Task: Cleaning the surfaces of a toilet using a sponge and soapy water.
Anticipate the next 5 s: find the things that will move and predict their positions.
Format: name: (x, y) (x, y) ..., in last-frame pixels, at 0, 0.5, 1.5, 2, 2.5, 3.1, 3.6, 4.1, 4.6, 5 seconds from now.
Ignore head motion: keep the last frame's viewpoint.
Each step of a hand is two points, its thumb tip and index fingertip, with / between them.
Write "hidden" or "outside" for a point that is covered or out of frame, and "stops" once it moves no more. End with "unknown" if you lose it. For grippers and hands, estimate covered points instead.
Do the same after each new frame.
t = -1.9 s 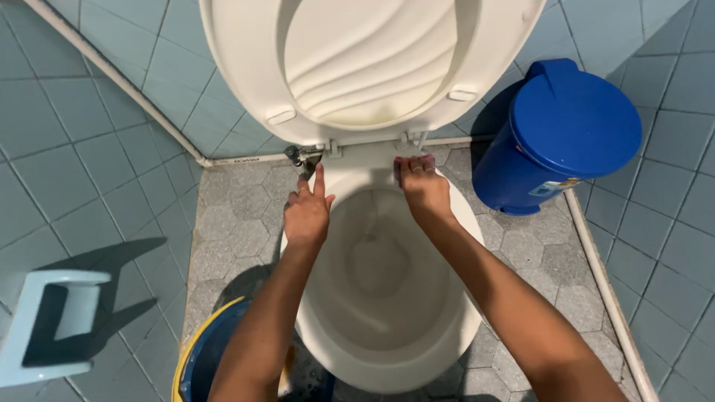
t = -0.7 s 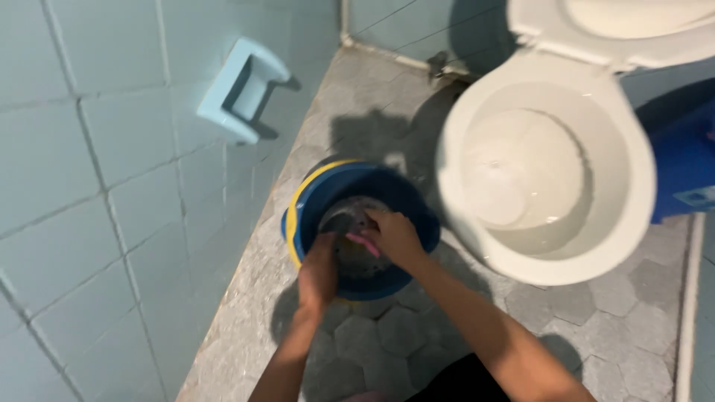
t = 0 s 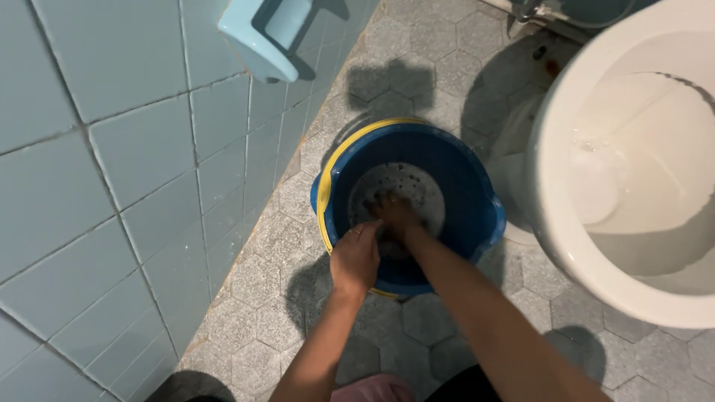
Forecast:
yellow and green sponge: (396, 225) (402, 223) outside (606, 169) (408, 181) (398, 173) outside outside outside outside
left hand: (372, 235)/(378, 221) (379, 235)/(382, 223) (559, 173)/(564, 180) (435, 200)/(430, 206) (378, 228)/(374, 228) (388, 221)/(382, 203) (558, 102)/(559, 111) outside outside (568, 288)/(567, 291)
right hand: (379, 219)/(365, 201) (404, 228)/(407, 213) (647, 119)/(657, 123) (546, 159)/(558, 160) (405, 195)/(416, 175) (408, 168)/(389, 163) (614, 62)/(631, 22) outside outside (641, 221)/(634, 250)

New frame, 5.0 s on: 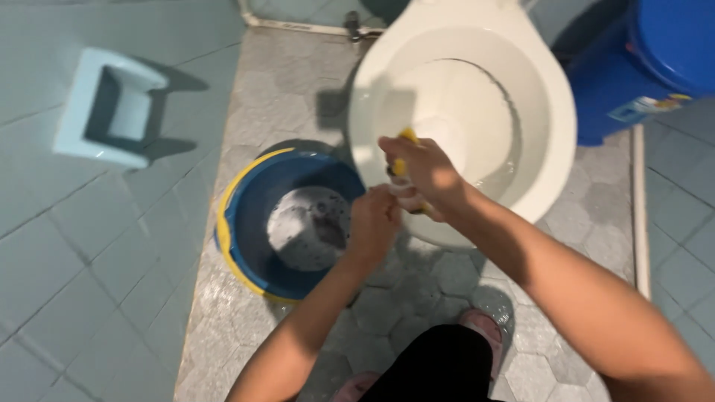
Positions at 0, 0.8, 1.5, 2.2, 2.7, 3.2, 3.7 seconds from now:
yellow and green sponge: (406, 154) (275, 181) (276, 193) (333, 44) outside (370, 82) (467, 219)
left hand: (396, 201)/(394, 204) (243, 243)/(241, 243) (266, 226)/(262, 228) (362, 99)/(355, 80) (360, 92)/(352, 64) (357, 65)/(344, 39) (375, 79)/(375, 50)
right hand: (386, 140)/(395, 160) (282, 185)/(279, 173) (277, 198)/(265, 172) (312, 63)/(330, 33) (341, 9)/outside (360, 106)/(360, 82) (474, 217)/(457, 215)

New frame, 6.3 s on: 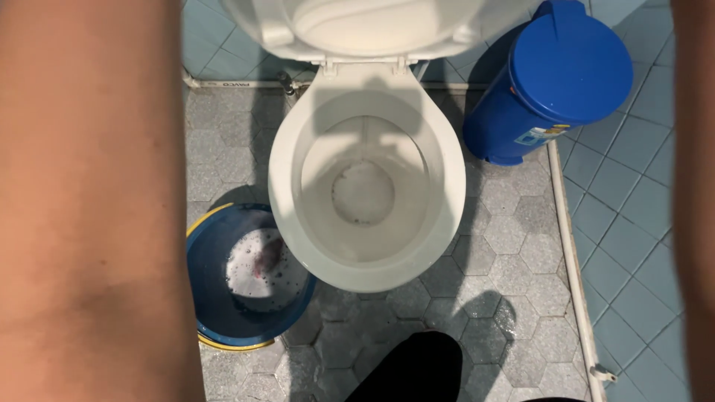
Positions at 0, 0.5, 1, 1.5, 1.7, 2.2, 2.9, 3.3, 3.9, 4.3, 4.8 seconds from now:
yellow and green sponge: hidden (420, 275) (427, 209) (385, 88) (334, 105) (351, 94) (395, 111) (408, 139) (289, 269) (297, 292) (288, 276)

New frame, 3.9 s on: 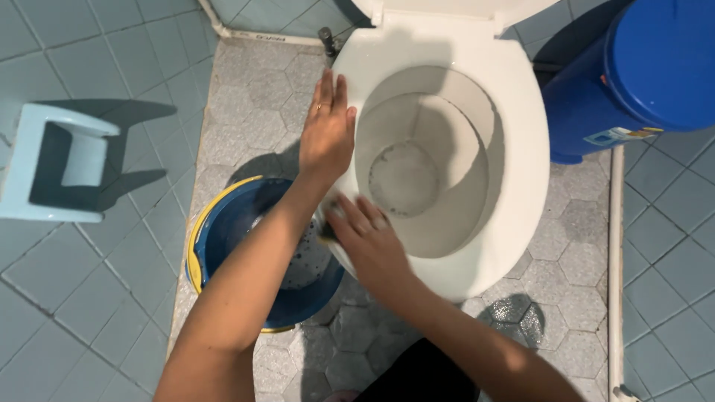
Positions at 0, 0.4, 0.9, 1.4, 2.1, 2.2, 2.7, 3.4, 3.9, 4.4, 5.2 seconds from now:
yellow and green sponge: (330, 229) (335, 255) (328, 237) (365, 189) (328, 72) (357, 55) (370, 57) (395, 50) (433, 50) (463, 68) (490, 68)
left hand: (352, 110)/(340, 75) (363, 134)/(339, 76) (363, 140)/(347, 78) (361, 136)/(334, 74) (356, 134)/(327, 86) (358, 133)/(324, 74) (358, 131)/(329, 74) (357, 130)/(334, 73) (357, 129)/(352, 75) stops
right hand: (346, 245)/(329, 217) (356, 272)/(329, 250) (340, 264)/(319, 237) (382, 204)/(367, 178) (342, 76)/(333, 57) (372, 58)/(354, 39) (379, 71)/(363, 54) (398, 65)/(387, 43) (435, 67)/(430, 44) (470, 77)/(466, 55) (485, 86)/(486, 65)

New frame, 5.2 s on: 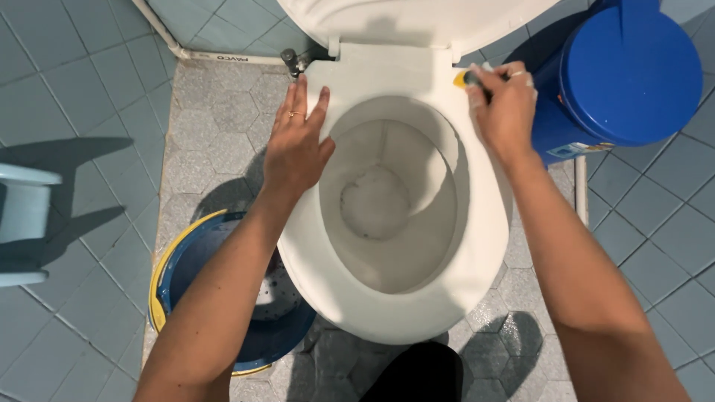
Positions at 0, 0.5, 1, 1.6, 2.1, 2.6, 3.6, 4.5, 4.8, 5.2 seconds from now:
yellow and green sponge: (468, 79) (462, 94) (465, 108) (481, 128) (488, 138) (480, 152) (474, 175) (492, 182) (499, 181) (472, 210)
left hand: (333, 145)/(326, 91) (333, 144)/(327, 90) (333, 142)/(328, 88) (333, 135)/(340, 90) (335, 130)/(344, 89) (335, 129)/(343, 89) (334, 124)/(345, 87) (333, 120)/(346, 83) stops
right hand: (464, 97)/(464, 76) (461, 110)/(459, 87) (473, 117)/(469, 99) (481, 140)/(480, 118) (486, 151)/(488, 132) (482, 167)/(472, 150) (474, 184)/(477, 165) (479, 200)/(482, 182) (486, 198)/(491, 180) (469, 217)/(472, 196)

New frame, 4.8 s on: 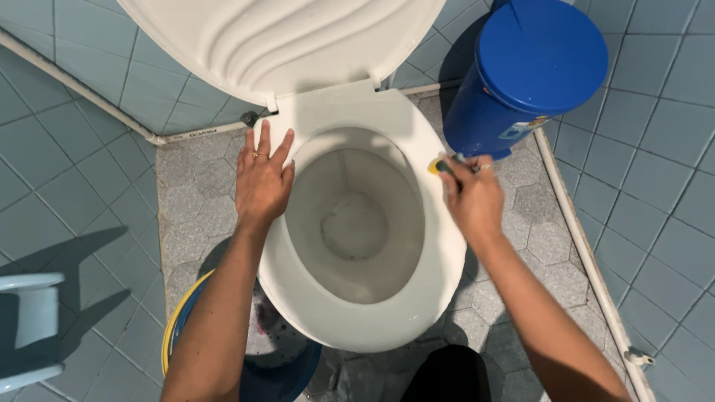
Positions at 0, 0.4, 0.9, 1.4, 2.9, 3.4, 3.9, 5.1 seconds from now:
yellow and green sponge: (444, 166) (430, 199) (436, 181) (437, 206) (443, 212) (438, 233) (432, 239) (434, 264)
left hand: (291, 167)/(291, 133) (292, 164)/(292, 130) (339, 245)/(302, 210) (463, 303)/(429, 247) (452, 299)/(432, 255) (448, 297)/(433, 258) (443, 300)/(432, 266) (434, 321)/(427, 299)
right hand: (439, 185)/(436, 168) (431, 206)/(425, 188) (431, 189)/(432, 170) (441, 217)/(435, 196) (443, 225)/(439, 207) (434, 238)/(433, 219) (432, 247)/(428, 229) (433, 274)/(431, 252)

